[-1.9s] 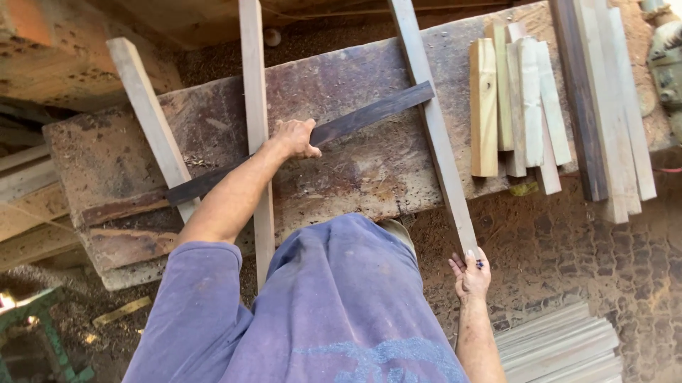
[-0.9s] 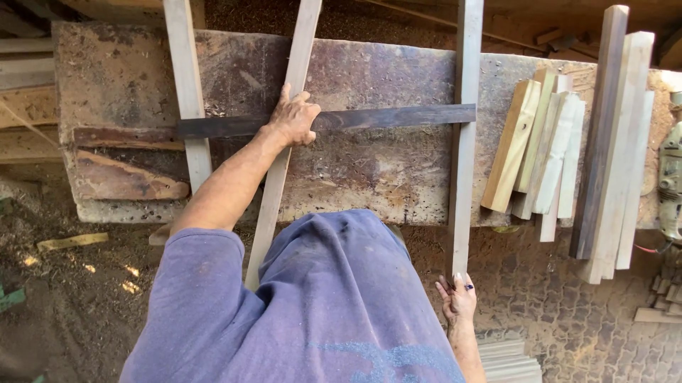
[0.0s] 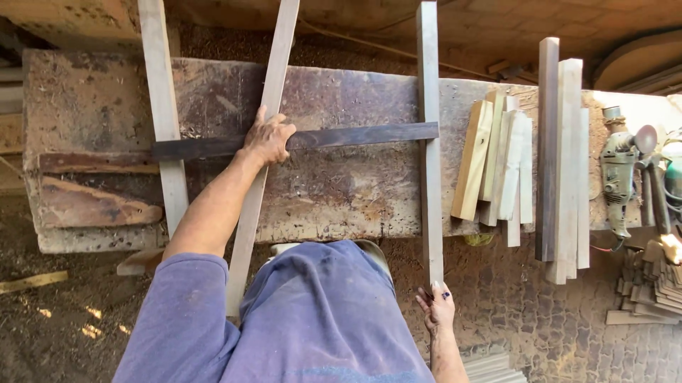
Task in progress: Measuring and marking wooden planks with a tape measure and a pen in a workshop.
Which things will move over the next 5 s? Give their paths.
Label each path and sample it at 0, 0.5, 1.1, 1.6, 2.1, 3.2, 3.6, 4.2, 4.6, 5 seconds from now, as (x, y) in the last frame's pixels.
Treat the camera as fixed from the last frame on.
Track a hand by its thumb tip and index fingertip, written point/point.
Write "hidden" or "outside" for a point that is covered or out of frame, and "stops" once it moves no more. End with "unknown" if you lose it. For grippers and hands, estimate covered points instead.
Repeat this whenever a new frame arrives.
long greyish pale plank: (430, 144) (432, 145) (432, 152) (436, 147) (440, 153) (427, 127) (424, 130) (423, 136) stops
blue pen: (445, 295) (449, 293) (449, 302) (460, 300) (468, 308) (459, 266) (440, 231) (434, 212) (439, 226) (440, 275)
right hand: (436, 285)/(435, 280) (439, 283)/(438, 280) (441, 291)/(439, 287) (450, 288)/(448, 282) (458, 290)/(459, 287) (441, 255)/(459, 248) (421, 226)/(439, 213) (413, 210)/(435, 194) (419, 223)/(439, 208) (419, 266)/(440, 257)

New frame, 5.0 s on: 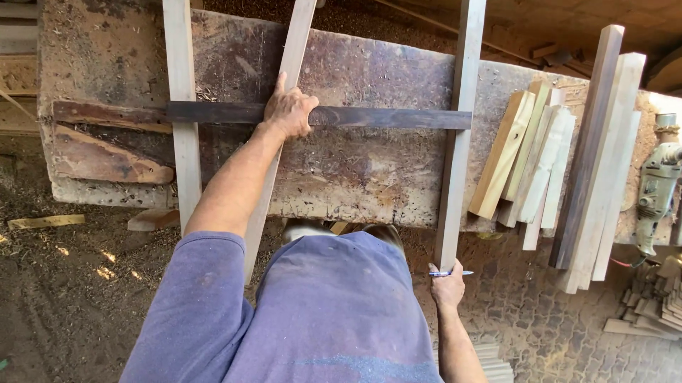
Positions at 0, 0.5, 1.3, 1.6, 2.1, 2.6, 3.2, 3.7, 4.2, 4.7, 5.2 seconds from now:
dark brown wooden plank: (321, 116) (318, 115) (317, 102) (317, 103) (317, 107) (326, 107) (329, 110) (329, 100) (331, 79) (340, 82) (346, 67)
long greyish pale plank: (459, 130) (454, 133) (459, 136) (459, 136) (459, 136) (464, 122) (459, 118) (457, 89) (465, 89) (474, 102) (479, 82)
blue pen: (449, 273) (439, 273) (428, 297) (426, 294) (455, 282) (471, 243) (457, 155) (454, 138) (459, 155) (465, 206) (463, 215)
left hand: (305, 123)/(308, 108) (304, 122)/(306, 108) (304, 109)/(297, 98) (303, 112)/(292, 99) (303, 117)/(290, 102) (307, 120)/(297, 107) (307, 124)/(296, 111) (296, 114)/(297, 99) (272, 110)/(257, 95) (252, 100)/(243, 83) (243, 81)/(234, 73)
right hand: (429, 262)/(450, 256) (420, 264)/(441, 259) (419, 291)/(432, 291) (417, 285)/(425, 287) (449, 273)/(456, 277) (459, 231)/(475, 225) (439, 154)/(468, 134) (435, 136)/(465, 115) (438, 155)/(466, 134) (448, 201)/(472, 188) (446, 212)/(466, 203)

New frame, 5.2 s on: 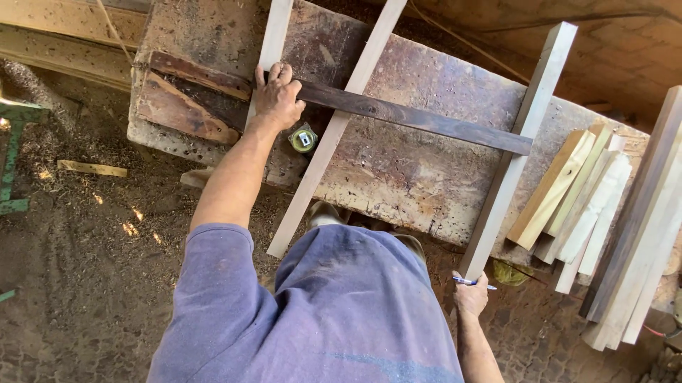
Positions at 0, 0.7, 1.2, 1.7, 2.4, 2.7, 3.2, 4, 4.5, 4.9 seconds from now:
dark brown wooden plank: (394, 113) (384, 112) (384, 115) (378, 111) (378, 111) (378, 111) (378, 111) (378, 111) (378, 111) (360, 83)
long pinkish pale plank: (350, 98) (350, 98) (350, 98) (350, 98) (350, 98) (350, 98) (338, 89) (324, 72) (313, 76) (313, 76)
long greyish pale plank: (516, 157) (517, 156) (516, 160) (517, 160) (519, 164) (524, 162) (508, 147) (501, 136) (486, 143) (480, 141)
blue pen: (472, 283) (469, 281) (469, 285) (468, 286) (471, 289) (472, 288) (462, 274) (449, 255) (449, 261) (442, 261)
left hand: (299, 102)/(294, 93) (323, 126)/(316, 122) (326, 138)/(320, 129) (336, 194)/(327, 185) (307, 172)/(287, 167) (296, 163)/(269, 154) (314, 196)/(288, 185) (317, 190)/(302, 186) (325, 149)/(315, 144) (347, 118)/(345, 100)
right hand: (455, 275)/(478, 271) (455, 273)/(475, 272) (455, 276)/(474, 276) (454, 276)/(474, 275) (457, 279)/(479, 279) (458, 278)/(481, 279) (448, 264)/(469, 261) (435, 240)/(455, 237) (431, 245)/(453, 242) (425, 246)/(446, 246)

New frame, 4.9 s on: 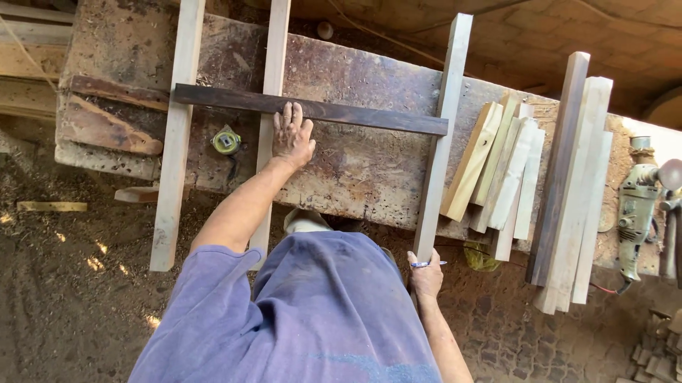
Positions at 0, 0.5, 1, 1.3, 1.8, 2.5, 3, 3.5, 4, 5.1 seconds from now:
dark brown wooden plank: (311, 110) (310, 105) (234, 111) (205, 65) (219, 122) stops
long pinkish pale plank: (272, 104) (272, 104) (272, 104) (272, 104) (272, 104) (339, 131) (378, 146) (376, 165) (386, 171) (398, 191)
long greyish pale plank: (440, 144) (441, 138) (443, 137) (446, 137) (449, 137) (471, 161) (457, 180) (458, 170) (464, 179) (452, 176)
blue pen: (426, 264) (424, 271) (423, 275) (422, 275) (429, 267) (443, 267) (434, 270) (440, 277) (438, 288) (448, 338)
left hand: (311, 141)/(305, 125) (299, 114)/(301, 105) (235, 121)/(231, 116) (200, 135)/(185, 134) (272, 173)/(251, 167) (340, 206)/(321, 192) (373, 254)/(350, 232) (361, 269)/(342, 252) (364, 276)/(350, 261) (279, 337)/(268, 340)
right hand: (408, 252)/(428, 248) (406, 256)/(426, 254) (406, 262)/(425, 261) (405, 262)/(425, 260) (410, 253)/(432, 247) (423, 255)/(444, 239) (418, 257)/(437, 243) (427, 264)/(438, 257) (421, 275)/(434, 267) (435, 336)/(430, 341)

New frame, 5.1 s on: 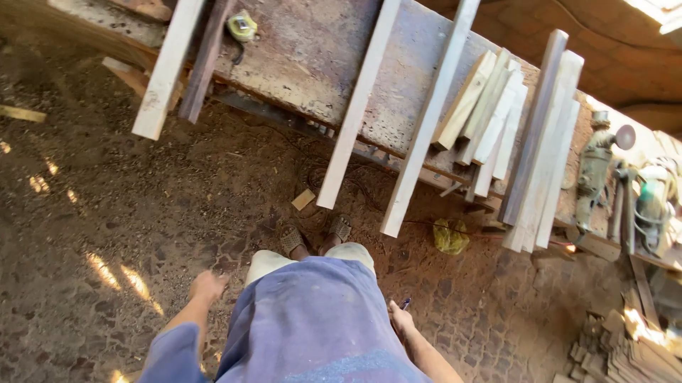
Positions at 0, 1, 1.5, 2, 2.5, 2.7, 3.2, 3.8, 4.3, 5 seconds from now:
long pale plank with pen marks: (174, 55) (174, 55) (174, 55) (167, 2) (154, 24) (136, 31) (231, 42) (372, 100) (379, 102) (379, 102)
long pinkish pale plank: (364, 80) (364, 80) (364, 80) (353, 55) (391, 73) (385, 71) (393, 101) stops
long greyish pale plank: (434, 106) (434, 106) (434, 106) (434, 106) (434, 106) (434, 106) (434, 106) (434, 106) (418, 117) (409, 109)
blue pen: (405, 304) (401, 304) (431, 235) (317, 179) (342, 188) (337, 191) (355, 252) (385, 279) (392, 232) (357, 280)
left hand: (227, 276)/(215, 282) (250, 267)/(241, 268) (250, 166)/(237, 169) (185, 8)/(164, 4) (157, 44)/(137, 46) (140, 41)/(128, 46) (233, 71)/(222, 58) (369, 153)/(356, 146) (310, 245)/(298, 239) (255, 142)/(249, 138)
right hand: (392, 301)/(386, 308) (389, 299)/(390, 303) (427, 215)/(431, 205) (302, 171)/(329, 167) (333, 175)/(355, 175) (336, 177)/(352, 175) (352, 237)/(365, 239) (378, 264)/(384, 267) (385, 219)/(392, 217) (355, 269)/(353, 267)

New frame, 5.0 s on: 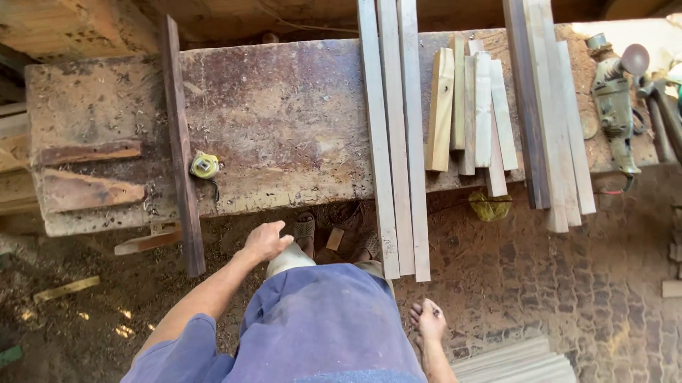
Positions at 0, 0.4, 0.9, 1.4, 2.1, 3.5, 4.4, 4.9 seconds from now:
long pale plank with pen marks: (377, 126) (377, 126) (383, 135) (381, 133) (384, 137) (424, 216) hidden hidden
long pinkish pale plank: (396, 126) (400, 130) (401, 135) (400, 132) (402, 137) (440, 214) hidden hidden
blue pen: (435, 311) (420, 283) (430, 286) (433, 282) (424, 289) (402, 332) hidden hidden
yellow tape measure: (205, 165) (205, 165) (205, 165) (205, 165) (215, 169) hidden (248, 305) hidden
left hand: (288, 239)/(281, 235) (242, 200)/(231, 197) (209, 215)/(190, 209) (224, 182)/(212, 173) (223, 173)/(219, 165) (234, 290)/(231, 299) (272, 315)/(260, 314) (292, 326)/(286, 331)
right hand: (428, 302)/(425, 298) (413, 268)/(415, 270) (418, 269)/(423, 269) (422, 266)/(428, 268) (417, 274)/(421, 279) (391, 326)/(386, 323) (408, 212)/(396, 216) (399, 242)/(396, 248)

